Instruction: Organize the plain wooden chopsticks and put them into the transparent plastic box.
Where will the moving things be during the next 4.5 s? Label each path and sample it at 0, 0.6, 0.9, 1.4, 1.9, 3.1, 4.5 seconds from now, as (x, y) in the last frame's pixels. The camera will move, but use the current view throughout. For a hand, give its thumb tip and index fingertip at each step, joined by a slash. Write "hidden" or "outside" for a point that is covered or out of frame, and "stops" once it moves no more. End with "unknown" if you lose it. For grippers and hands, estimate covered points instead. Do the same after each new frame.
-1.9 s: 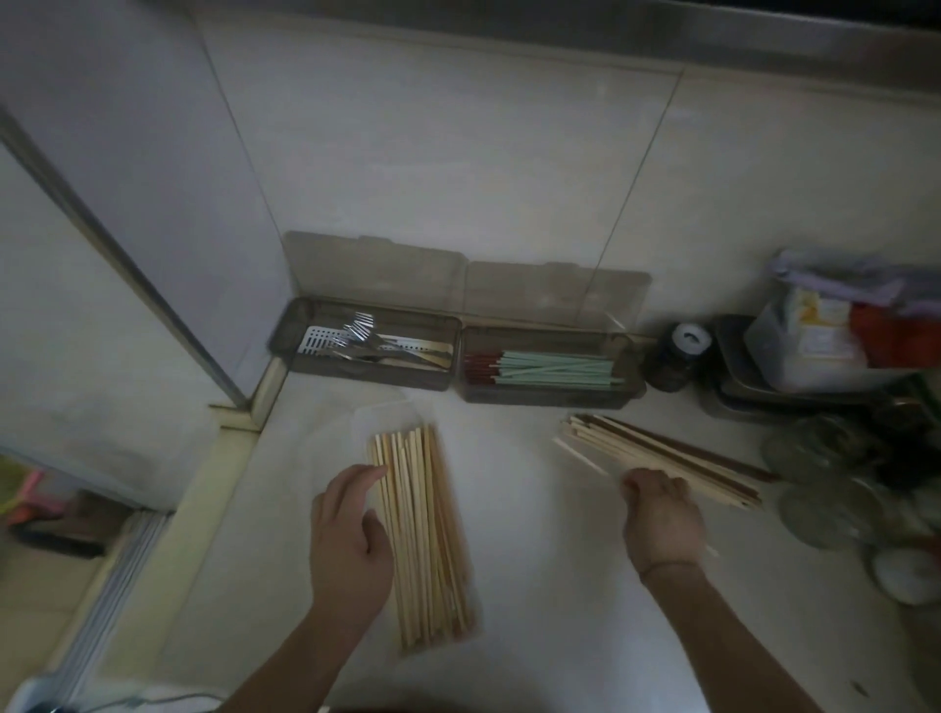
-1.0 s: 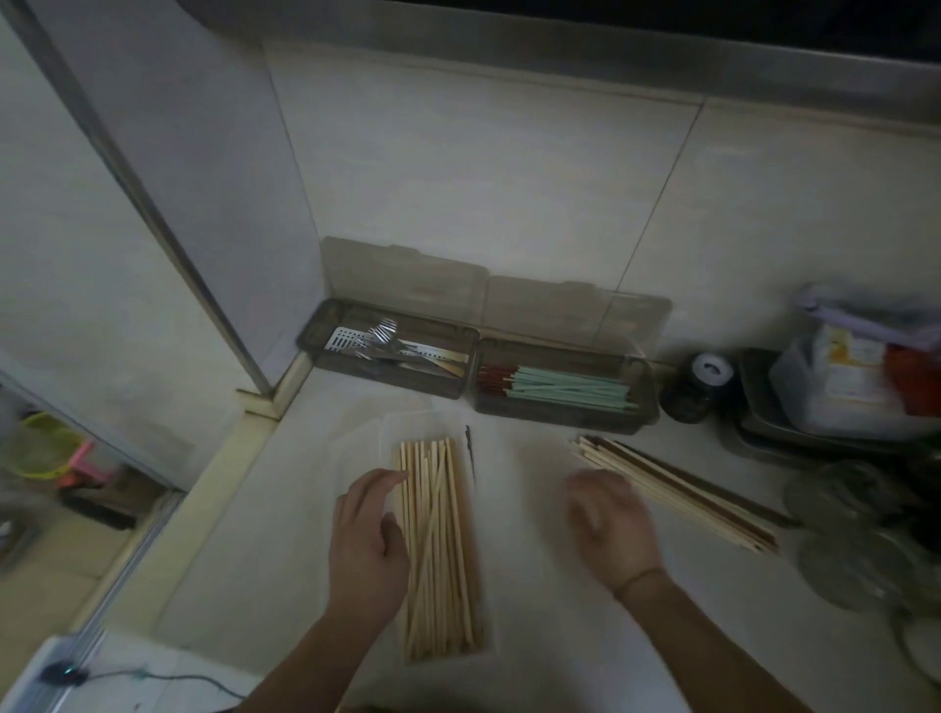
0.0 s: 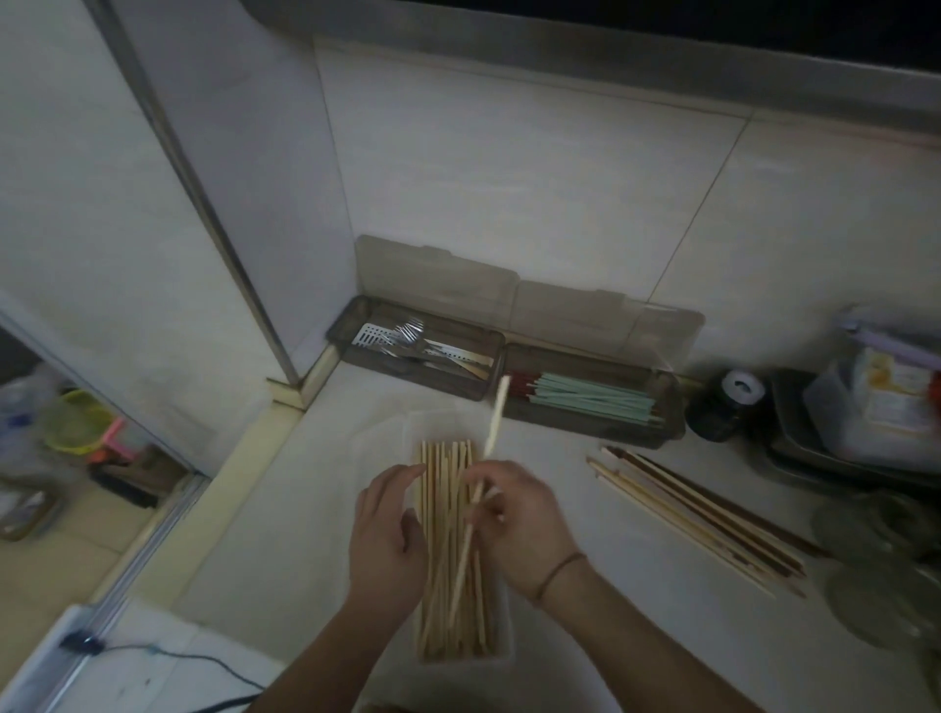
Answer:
light wooden chopstick: (479, 492) (452, 539) (449, 542) (449, 542) hidden hidden hidden
light wooden chopstick: hidden hidden hidden (672, 541) (562, 450) hidden hidden
light wooden chopstick: hidden hidden hidden hidden (686, 551) (657, 542) hidden
left hand: (404, 516)/(422, 468) (413, 507)/(421, 462) (384, 497)/(351, 462) (384, 500)/(312, 463) (386, 517)/(332, 451) (434, 416)/(437, 401) (428, 418)/(438, 408)
right hand: (474, 505)/(448, 482) (447, 560)/(436, 540) (664, 527)/(674, 527) (674, 554)/(682, 553) (541, 481)/(569, 406) (654, 532)/(652, 539) (661, 541)/(671, 521)

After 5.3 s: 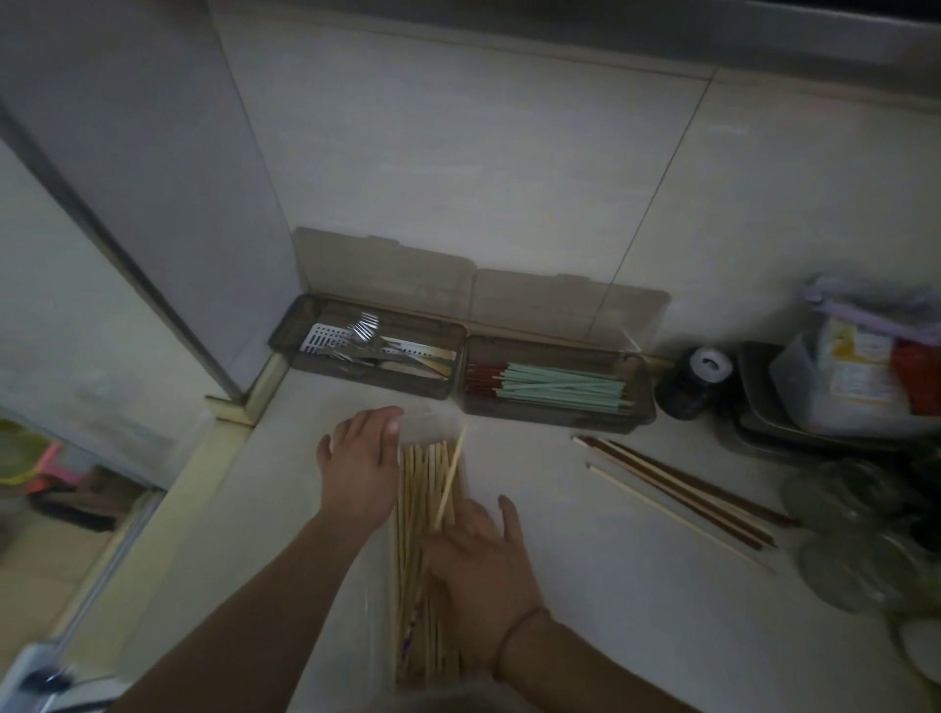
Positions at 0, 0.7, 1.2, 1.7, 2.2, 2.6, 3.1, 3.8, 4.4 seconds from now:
light wooden chopstick with blue print: (434, 541) (429, 565) (429, 565) (429, 565) (429, 565) (429, 565) hidden hidden hidden
light wooden chopstick: (679, 517) (676, 520) (631, 487) (427, 545) hidden hidden hidden hidden hidden
light wooden chopstick: hidden hidden hidden (685, 489) (685, 489) (681, 489) (451, 493) hidden hidden
left hand: (387, 420)/(399, 414) (402, 429)/(398, 414) (395, 425)/(398, 414) (392, 426)/(398, 416) (401, 429)/(395, 413) (401, 487)/(380, 452) (394, 498)/(388, 465) (397, 502)/(391, 469) (401, 501)/(390, 470)
right hand: (436, 582)/(429, 566) (662, 531)/(669, 511) (636, 476)/(633, 461) (439, 578)/(437, 555) (601, 484)/(592, 471) (688, 523)/(686, 522) (448, 516)/(431, 514) (601, 471)/(589, 468) (665, 503)/(662, 495)

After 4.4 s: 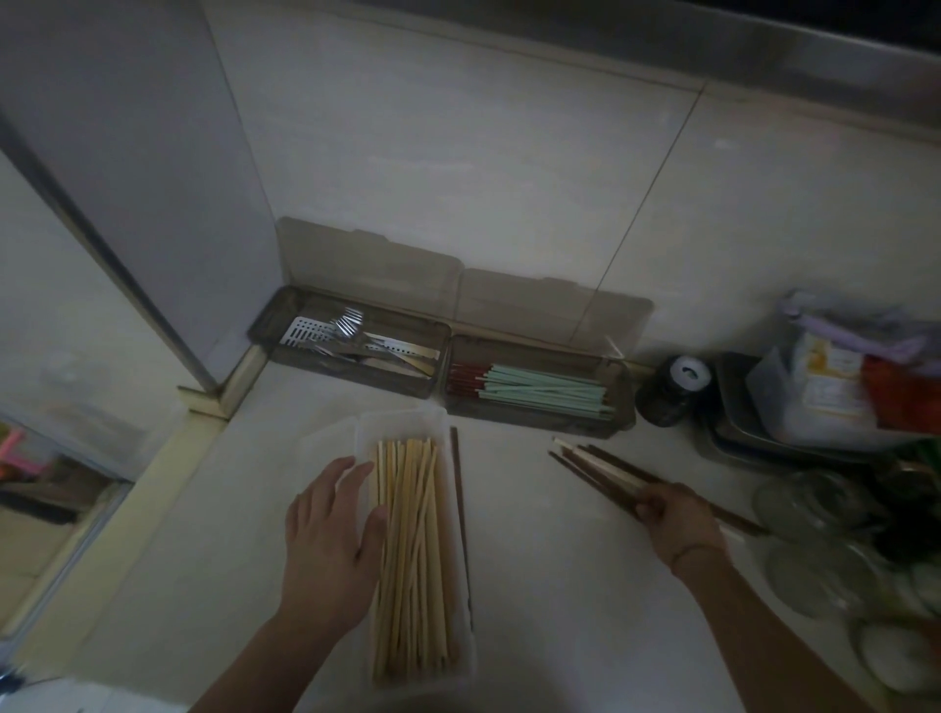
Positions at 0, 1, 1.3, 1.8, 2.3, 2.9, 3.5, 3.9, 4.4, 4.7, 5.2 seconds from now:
light wooden chopstick: (647, 500) (605, 439) (419, 502) (420, 534) hidden hidden hidden hidden hidden hidden hidden
light wooden chopstick: hidden hidden (648, 485) (648, 485) (648, 485) (640, 488) (569, 403) (411, 531) hidden hidden hidden
dark brown wooden chopstick: hidden hidden (641, 525) (641, 525) (641, 525) (641, 525) (641, 525) (641, 525) (641, 525) (644, 526) (586, 416)
right hand: (642, 508)/(639, 500) (608, 451)/(606, 432) (430, 507)/(411, 511) (419, 567)/(420, 551) (620, 472)/(615, 465) (641, 485)/(643, 478) (568, 432)/(566, 410) (423, 569)/(421, 558) (591, 487)/(584, 479) (637, 520)/(635, 507) (584, 418)/(575, 397)

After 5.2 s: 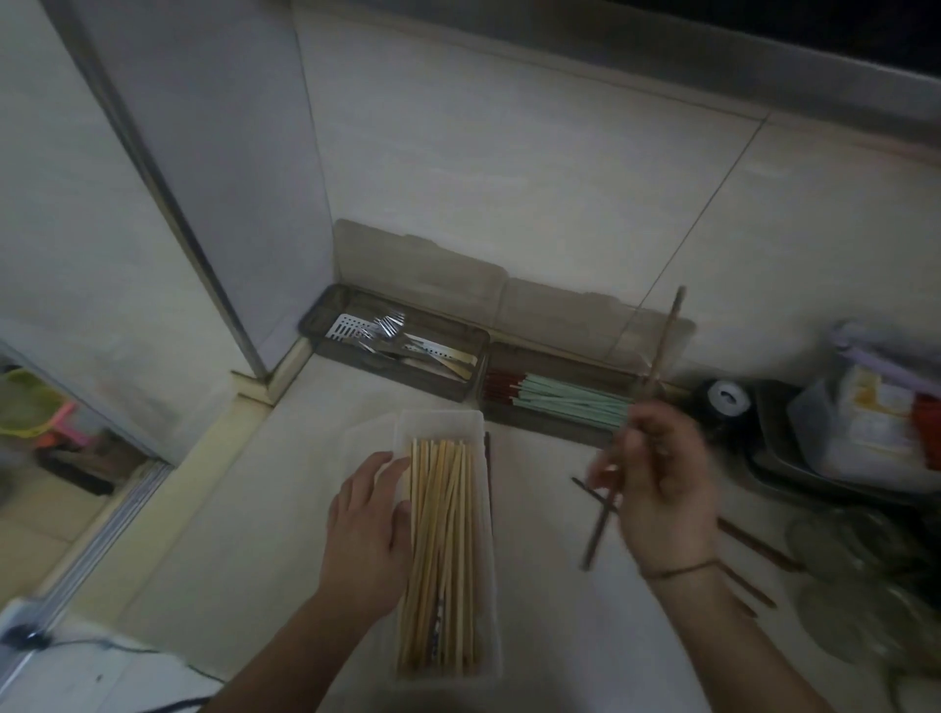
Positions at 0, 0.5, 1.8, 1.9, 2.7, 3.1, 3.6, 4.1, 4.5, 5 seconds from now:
dark brown wooden chopstick: (635, 426) (439, 541) (433, 555) (433, 555) (433, 555) (433, 555) (433, 555) hidden hidden hidden
dark brown wooden chopstick: (662, 545) (662, 545) (561, 436) (484, 488) (439, 555) (439, 555) (439, 555) hidden hidden hidden
dark brown wooden chopstick: hidden (683, 535) (683, 535) (683, 535) (683, 535) (684, 543) (581, 432) (442, 545) hidden hidden
dark brown wooden chopstick: (704, 513) (704, 513) (704, 513) (704, 513) (704, 513) (704, 513) (704, 513) (704, 513) (704, 513) (692, 530)
right hand: (626, 431)/(623, 408) (446, 551)/(445, 549) (563, 425)/(549, 408) (496, 452)/(479, 442) (503, 509)/(491, 506) (661, 547)/(668, 542) (587, 426)/(574, 408) (432, 568)/(446, 554) (552, 488)/(539, 481) (671, 528)/(673, 519)

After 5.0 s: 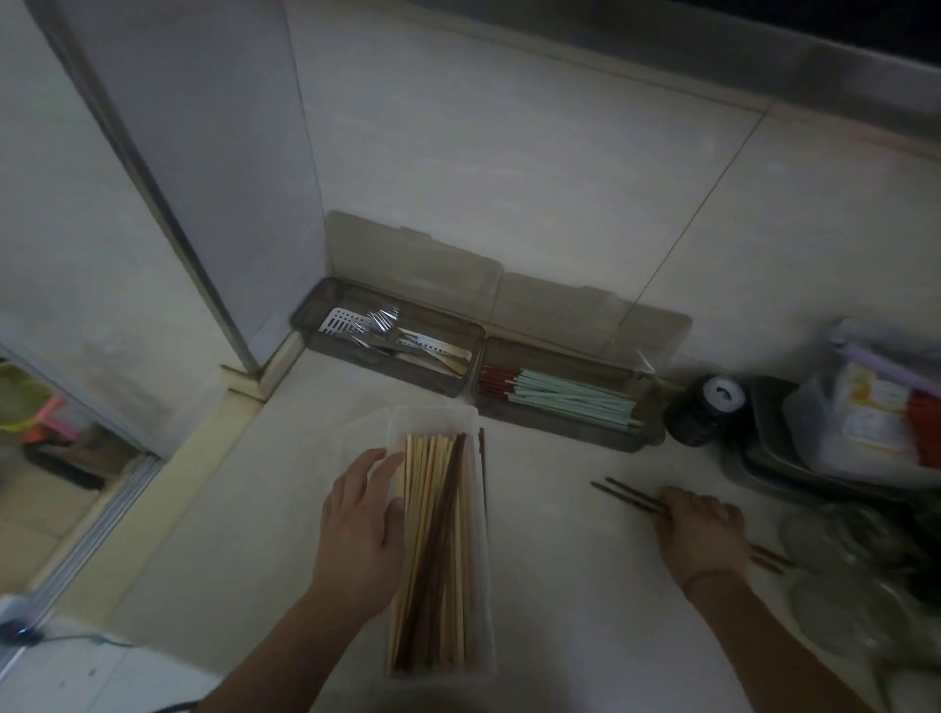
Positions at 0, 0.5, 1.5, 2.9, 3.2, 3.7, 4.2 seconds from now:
dark brown wooden chopstick: (687, 526) (638, 472) (436, 548) hidden hidden hidden hidden
dark brown wooden chopstick: (698, 520) (698, 520) (698, 520) (438, 545) hidden hidden hidden
dark brown wooden chopstick: (487, 520) (487, 520) (487, 520) (487, 520) (487, 520) (531, 540) (591, 508)
right hand: (666, 524)/(668, 515) (632, 462)/(642, 436) (463, 528)/(454, 501) (425, 562)/(431, 553) (467, 492)/(456, 494) (519, 547)/(524, 553) (599, 515)/(599, 523)

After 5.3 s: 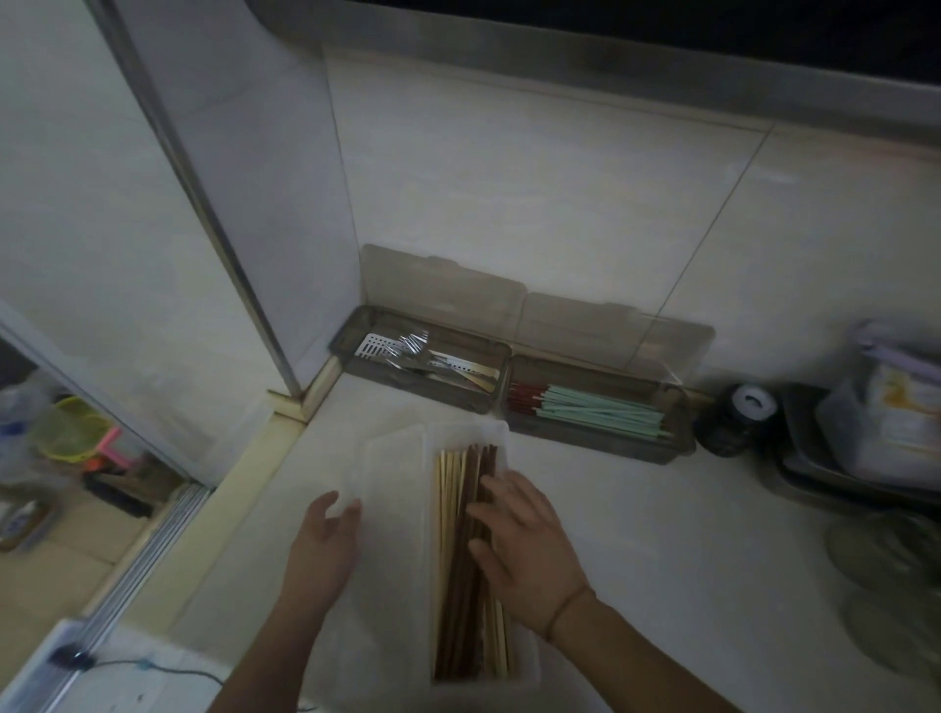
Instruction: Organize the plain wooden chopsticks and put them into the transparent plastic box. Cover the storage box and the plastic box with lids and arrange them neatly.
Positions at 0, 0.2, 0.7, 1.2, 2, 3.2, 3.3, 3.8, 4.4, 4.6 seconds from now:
transparent plastic box with hinged lid: (473, 556) (473, 558) (400, 541) (344, 486) (340, 498) (357, 478) stops
gray lidded storage box of green and red chopsticks: (597, 409) (597, 409) (597, 409) (597, 409) (597, 409) (629, 459) (630, 459) (627, 453) (616, 438) (616, 438)
left hand: (354, 501)/(340, 495) (322, 476)/(338, 486) (453, 625)/(450, 539) (346, 552)/(341, 492) (383, 567)/(408, 477) (555, 380)/(531, 353) (553, 355)/(544, 355) (552, 409)/(548, 409) (381, 350)/(369, 331) (366, 319)/(364, 279)
right hand: (470, 541)/(466, 507) (509, 551)/(513, 518) (472, 606)/(452, 591) (398, 466)/(412, 437) (448, 503)/(453, 471) (745, 448)/(756, 429) (783, 409)/(769, 403) (706, 477)/(693, 492) (535, 275)/(510, 288) (502, 299)/(489, 319)

